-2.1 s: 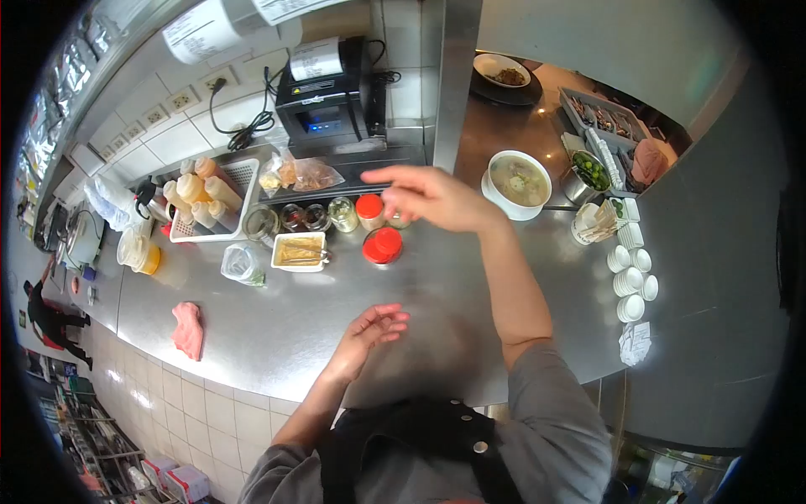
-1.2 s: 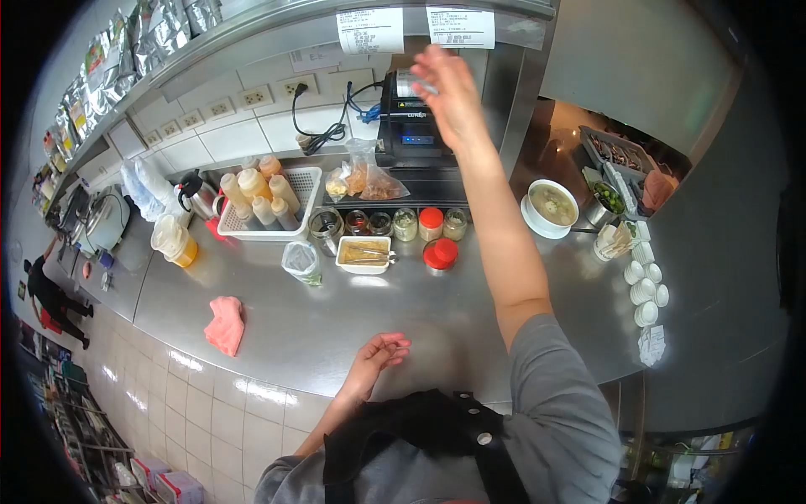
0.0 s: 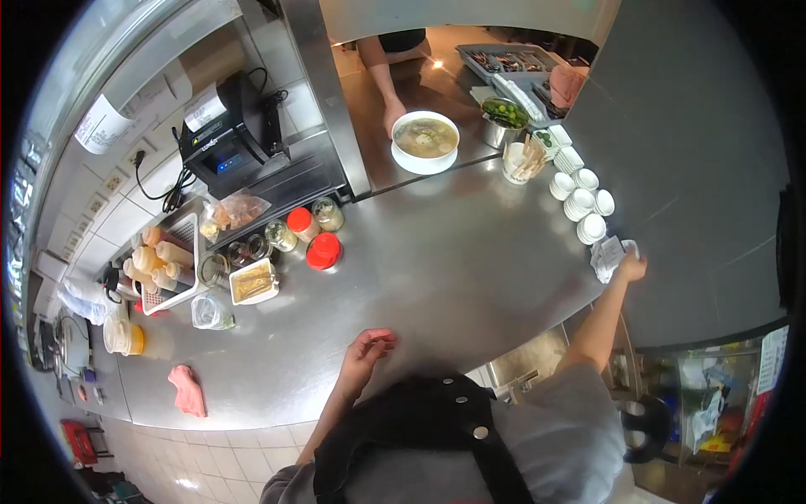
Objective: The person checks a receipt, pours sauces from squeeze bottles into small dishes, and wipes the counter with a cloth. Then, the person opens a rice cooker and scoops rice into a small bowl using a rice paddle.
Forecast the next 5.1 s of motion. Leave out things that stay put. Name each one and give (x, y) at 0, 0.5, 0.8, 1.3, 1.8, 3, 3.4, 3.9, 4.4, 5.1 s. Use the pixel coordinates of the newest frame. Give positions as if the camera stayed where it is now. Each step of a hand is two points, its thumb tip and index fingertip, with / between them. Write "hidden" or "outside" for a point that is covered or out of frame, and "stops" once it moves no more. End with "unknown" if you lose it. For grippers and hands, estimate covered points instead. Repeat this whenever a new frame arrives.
white printed receipt: (626, 251) (606, 251) (608, 260) stops
white printed receipt: (101, 125) (101, 125) (101, 125) (176, 95) (179, 52) stops
white printed receipt: (204, 110) (204, 110) (204, 110) (204, 110) (204, 110) (383, 245) (399, 250) (384, 217) (389, 205) (417, 141)
wooden clothespin: hidden hidden hidden hidden hidden hidden hidden (433, 187) (406, 207) (434, 146)
left hand: (382, 338)/(388, 329) (375, 345)/(380, 333) (161, 224)/(163, 202) (184, 108)/(184, 99) (168, 104)/(161, 113) (370, 229)/(362, 208) (391, 241)/(371, 214) (386, 233)/(371, 201) (382, 240)/(370, 208) (297, 485)/(278, 482)
right hand: (632, 242)/(642, 252) (613, 246)/(626, 258) (578, 211)/(593, 207) (503, 244)/(505, 232) (520, 266)/(523, 254) (397, 261)/(394, 238) (523, 157)/(527, 150) (450, 180)/(448, 180) (420, 201)/(416, 204) (417, 166)/(422, 166)

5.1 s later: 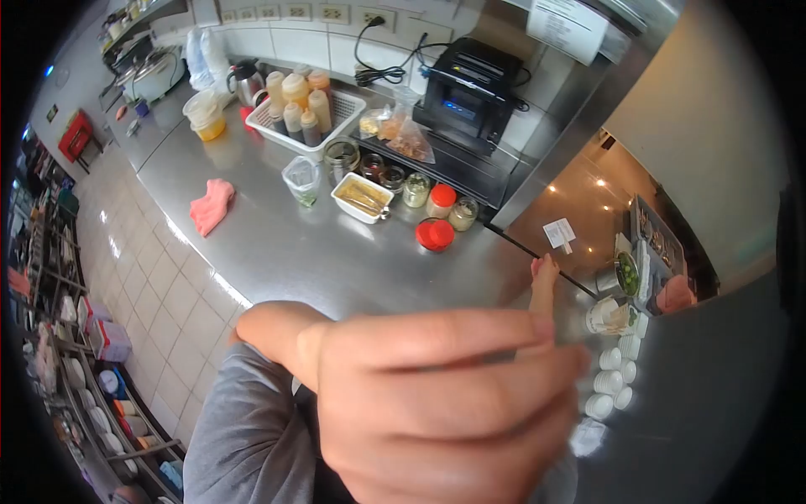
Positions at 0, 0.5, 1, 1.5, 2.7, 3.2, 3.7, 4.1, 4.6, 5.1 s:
white printed receipt: (567, 28) (567, 28) (578, 40) (568, 43) hidden (569, 26) stops
pink cloth: (212, 207) (212, 207) (212, 207) (212, 207) (379, 261) (361, 312) (347, 292) (344, 290) (342, 289) (337, 288)
left hand: (517, 431)/(508, 422) (300, 396)/(294, 403) (201, 272)/(206, 270) (225, 271)/(232, 271) (391, 279)/(396, 260) (357, 294)/(355, 294) (357, 314)/(356, 287) (339, 309)/(344, 285) (348, 307)/(354, 284) (357, 307)/(356, 295)
right hand: (547, 249)/(548, 252) (586, 128)/(589, 118) (575, 72)/(588, 83) (565, 78)/(581, 87) (469, 330)/(467, 325) (527, 355)/(524, 349) (608, 390)/(616, 388) (618, 353)/(632, 353) (627, 349)/(632, 350) (632, 345)/(635, 348)

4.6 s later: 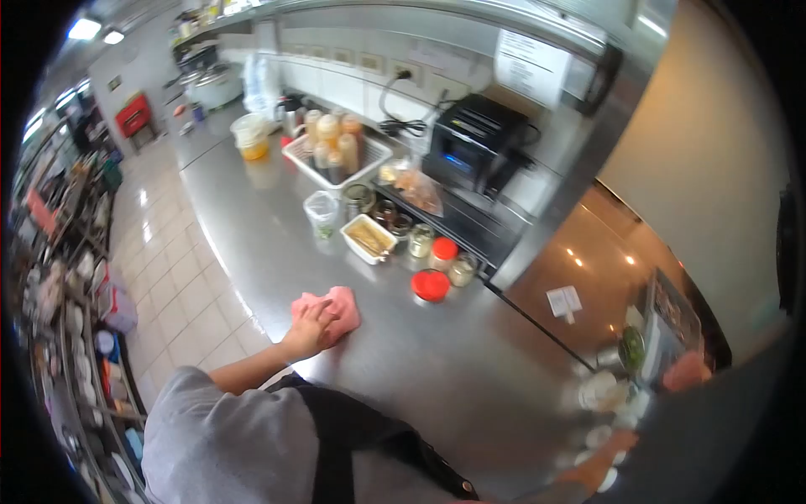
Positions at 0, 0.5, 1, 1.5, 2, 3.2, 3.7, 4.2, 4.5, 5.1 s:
pink cloth: (327, 315) (324, 314) (325, 313) (321, 316) (286, 300) (287, 298) (287, 298) (267, 273) (239, 222) (267, 176)
small white square dish: hidden hidden (632, 419) (380, 357) (350, 348) (403, 338) (403, 338) hidden hidden hidden
small white square dish: hidden hidden hidden (380, 360) (352, 351) (354, 337) (381, 327) stops
left hand: (328, 331)/(337, 312) (336, 334)/(339, 324) (335, 347)/(343, 320) (343, 340)/(354, 323) (318, 351)/(327, 313) (340, 350)/(354, 308) (347, 324)/(359, 289) (285, 286)/(294, 268) (255, 231)/(259, 213) (285, 176)/(286, 164)
right hand: (622, 429)/(627, 430) (627, 425)/(631, 428) (622, 421)/(642, 426) (372, 372)/(399, 349) (338, 357)/(366, 346) (389, 344)/(421, 341) (394, 341)/(419, 334) (319, 202)/(323, 190) (302, 131)/(309, 118) (299, 125)/(317, 115)

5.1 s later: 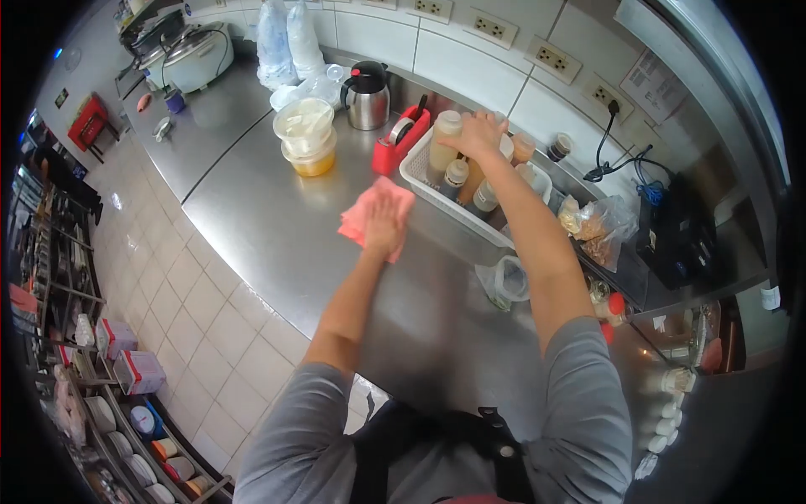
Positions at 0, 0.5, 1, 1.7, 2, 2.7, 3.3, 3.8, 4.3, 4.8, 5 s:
pink cloth: (378, 218) (412, 361) (447, 387) (452, 385) (457, 390) (471, 403) (464, 400) (440, 375) (442, 370) (449, 377) (449, 377)
squeeze bottle of brown sauce: (443, 144) (590, 173) (624, 413) (613, 422) (614, 424) (597, 429) (487, 303) (436, 128) (442, 142) stops
squeeze bottle of red sauce: (521, 149) (521, 149) (521, 149) (521, 149) (521, 149) (521, 149) (521, 149) (521, 149) (521, 149) (537, 154) (544, 157)
left hand: (402, 212)/(397, 191) (437, 373)/(441, 346) (461, 388)/(466, 364) (467, 379)/(468, 356) unknown
right hand: (443, 141)/(466, 122) (629, 187)/(642, 167) (620, 427)/(643, 408) (615, 418)/(619, 407) (616, 419)/(619, 410) (601, 435)/(614, 411) (470, 411)/(479, 372) (450, 395)/(452, 365) (450, 392)/(451, 364) (524, 412)/(527, 403) (549, 430)/(550, 424)

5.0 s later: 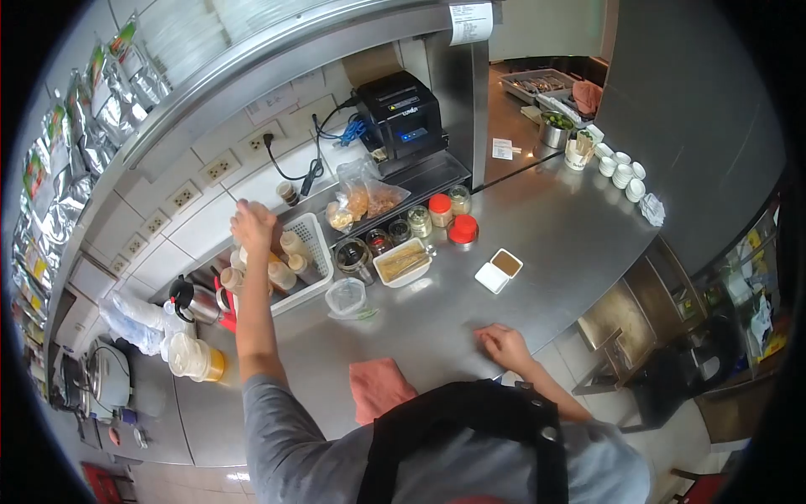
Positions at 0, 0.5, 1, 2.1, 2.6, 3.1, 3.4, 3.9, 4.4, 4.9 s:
pink cloth: (379, 388) (379, 388) (379, 388) (379, 388) (379, 388) (379, 388) (379, 388) (379, 388) (390, 385) (446, 333)
small white square dish: (506, 262) (506, 262) (506, 262) (506, 262) (506, 262) (506, 262) (506, 262) (506, 262) (503, 260) (513, 214)
squeeze bottle of red sauce: (262, 229) (444, 254) (554, 298) (558, 293) (531, 292) (371, 268) (288, 211) (299, 236) (293, 231) (293, 231)
left hand: (267, 211)/(245, 199) (464, 259)/(405, 218) (475, 271)/(473, 259) (417, 327)/(417, 323) (456, 323)/(454, 317) (383, 259)/(343, 244) (294, 193)/(258, 194) (296, 216)/(271, 196) (407, 380)/(393, 361) (454, 323)/(433, 311)
right hand: (483, 336)/(479, 332) (453, 298)/(484, 232) (552, 313)/(567, 275) (551, 286)/(538, 273) (541, 309)/(537, 277) (471, 332)/(473, 283) (495, 340)/(498, 316) (486, 332)/(487, 320) (499, 269)/(515, 250) (518, 224)/(516, 205)

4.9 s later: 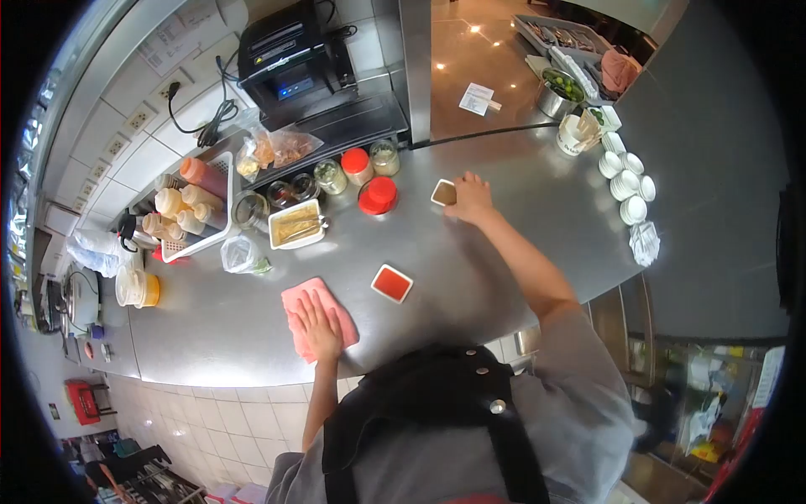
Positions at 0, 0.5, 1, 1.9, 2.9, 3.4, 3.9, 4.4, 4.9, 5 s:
pink cloth: (319, 318) (318, 308) (315, 317) (419, 296) (431, 266) (590, 216) (396, 346) (490, 329) (320, 387) (324, 379)
small white square dish: (445, 194) (434, 106) (435, 105) (435, 105) (435, 105) (435, 105) (435, 105) hidden hidden hidden
small white square dish: (392, 283) (392, 283) (392, 283) (449, 184) (443, 121) stops
left hand: (332, 308)/(313, 290) (331, 305)/(311, 288) (331, 307)/(311, 289) (446, 304)/(445, 274) (385, 307)/(379, 296) (371, 355)/(372, 345) (340, 379)/(343, 371) (323, 407)/(324, 398) (332, 378)/(314, 366) (356, 369)/(336, 355)
right hand: (448, 208)/(456, 182) (439, 115)/(435, 95) (452, 223)/(433, 199) (455, 204)/(447, 172) (412, 276)/(406, 248) (584, 208)/(589, 194) (395, 358)/(385, 342) (481, 340)/(478, 318) (348, 367)/(329, 346) (362, 349)/(353, 322)

